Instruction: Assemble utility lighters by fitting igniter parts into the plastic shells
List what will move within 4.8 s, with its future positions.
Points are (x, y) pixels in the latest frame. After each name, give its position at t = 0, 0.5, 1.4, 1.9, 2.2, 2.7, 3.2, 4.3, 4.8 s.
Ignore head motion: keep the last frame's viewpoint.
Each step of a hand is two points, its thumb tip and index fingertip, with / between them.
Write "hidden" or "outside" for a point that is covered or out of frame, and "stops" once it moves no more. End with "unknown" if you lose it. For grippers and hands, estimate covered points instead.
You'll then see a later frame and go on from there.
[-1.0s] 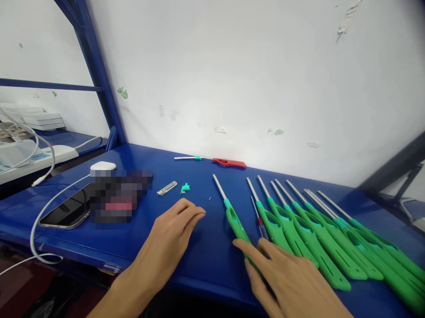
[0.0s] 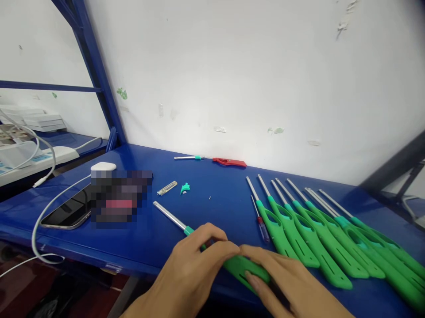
green utility lighter: (216, 252) (221, 247) (213, 243) (215, 243) (213, 241) (213, 241) (214, 241) (212, 242) (206, 249)
red-handled screwdriver: (260, 223) (260, 223) (292, 204) (326, 259) (315, 258) (313, 258) (301, 261) (290, 260) (288, 255)
left hand: (220, 248)/(240, 254) (228, 247)/(247, 250) (259, 273)/(275, 278) (257, 271)/(278, 250) (258, 272)/(278, 251) (257, 272)/(279, 252) (260, 274)/(279, 258) (254, 291)/(268, 273) (256, 284)/(268, 267)
right hand: (253, 276)/(236, 254) (255, 249)/(242, 247) (314, 215)/(301, 207) (352, 253)/(330, 251) (342, 255)/(324, 248) (341, 263)/(324, 256) (317, 268)/(287, 240) (296, 270)/(273, 233) (293, 257)/(282, 235)

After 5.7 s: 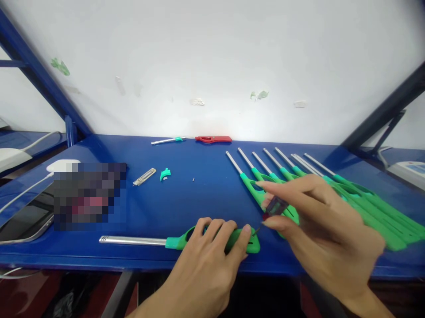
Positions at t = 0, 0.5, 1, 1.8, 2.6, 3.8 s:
green utility lighter: (189, 239) (184, 232) stops
red-handled screwdriver: (268, 213) (260, 204) (256, 201) stops
left hand: (237, 249)/(252, 228) (214, 240)/(242, 219) (226, 236)/(244, 219) (221, 238)/(244, 219) (225, 236)/(244, 219) (235, 234)/(244, 218)
right hand: (269, 213)/(265, 189) (266, 200)/(259, 174) (265, 194)/(248, 172) (261, 196)/(249, 176) (259, 199)/(247, 174) (261, 195)/(250, 176)

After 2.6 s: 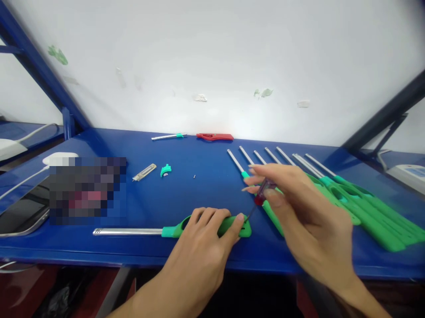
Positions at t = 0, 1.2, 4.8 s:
green utility lighter: (183, 229) (182, 229) (240, 190)
red plastic shell half: (215, 136) (215, 136) (206, 196)
left hand: (225, 234)/(245, 218) (235, 232)/(245, 216) (187, 185)/(189, 196)
right hand: (262, 198)/(252, 171) (265, 193)/(256, 173) (339, 217)/(331, 221)

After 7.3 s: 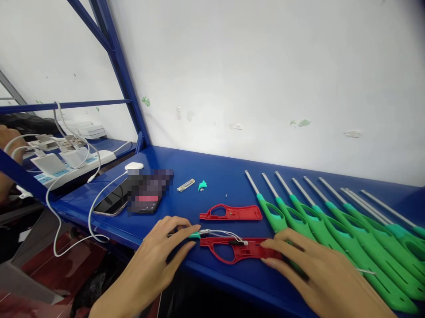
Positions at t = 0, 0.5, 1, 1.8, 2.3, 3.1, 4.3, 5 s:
red-handled screwdriver: hidden hidden hidden hidden hidden (311, 256) (273, 256) (272, 254)
left hand: (189, 239)/(202, 227) (173, 241)/(205, 239) (172, 242)/(206, 241) (177, 241)/(206, 242) (175, 242)/(209, 242) (176, 241)/(209, 240) (194, 199)/(200, 191) (200, 185)/(206, 184)
right hand: (270, 256)/(261, 248) (271, 255)/(262, 248) (270, 255)/(262, 249) (270, 256)/(262, 248) (269, 256)/(262, 248) (245, 247)/(249, 247) (253, 247)/(245, 243) (252, 245)/(245, 243)

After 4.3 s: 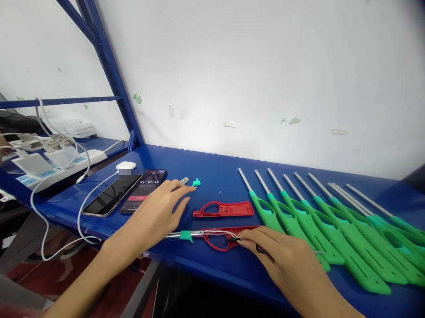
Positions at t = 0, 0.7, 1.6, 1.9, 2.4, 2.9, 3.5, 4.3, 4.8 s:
red plastic shell half: (231, 239) (231, 239) (231, 243) (231, 244) (231, 244) (231, 244) (233, 242) (234, 247) (234, 249)
small teal plastic trigger: (197, 183) (200, 184) (223, 238) (225, 240) (227, 239) (229, 239) (231, 236) (230, 240) (230, 240)
left hand: (188, 197)/(194, 190) (193, 183)/(200, 183) (207, 234)/(222, 234) (210, 234)/(222, 238) (213, 234)/(224, 234) (216, 237)/(227, 236) (205, 233)/(210, 233) (196, 231)/(210, 232) (188, 238)/(208, 237)

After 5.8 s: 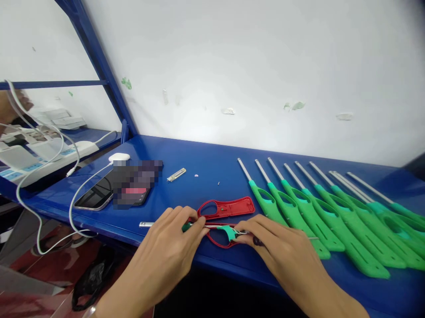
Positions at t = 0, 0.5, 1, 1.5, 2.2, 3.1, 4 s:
red-handled screwdriver: (261, 241) (262, 240) (262, 241) (262, 244) hidden (271, 257) hidden
left hand: (200, 228)/(207, 223) (201, 230)/(212, 229) (198, 232)/(211, 227) (187, 233)/(212, 229) (189, 236)/(216, 227) (204, 241)/(223, 228) (194, 225)/(207, 220)
right hand: (242, 235)/(237, 231) (242, 232)/(239, 231) (243, 233)/(239, 231) (241, 238)/(237, 235) (244, 241)/(233, 234) (252, 247)/(243, 245) (253, 195)/(219, 200)

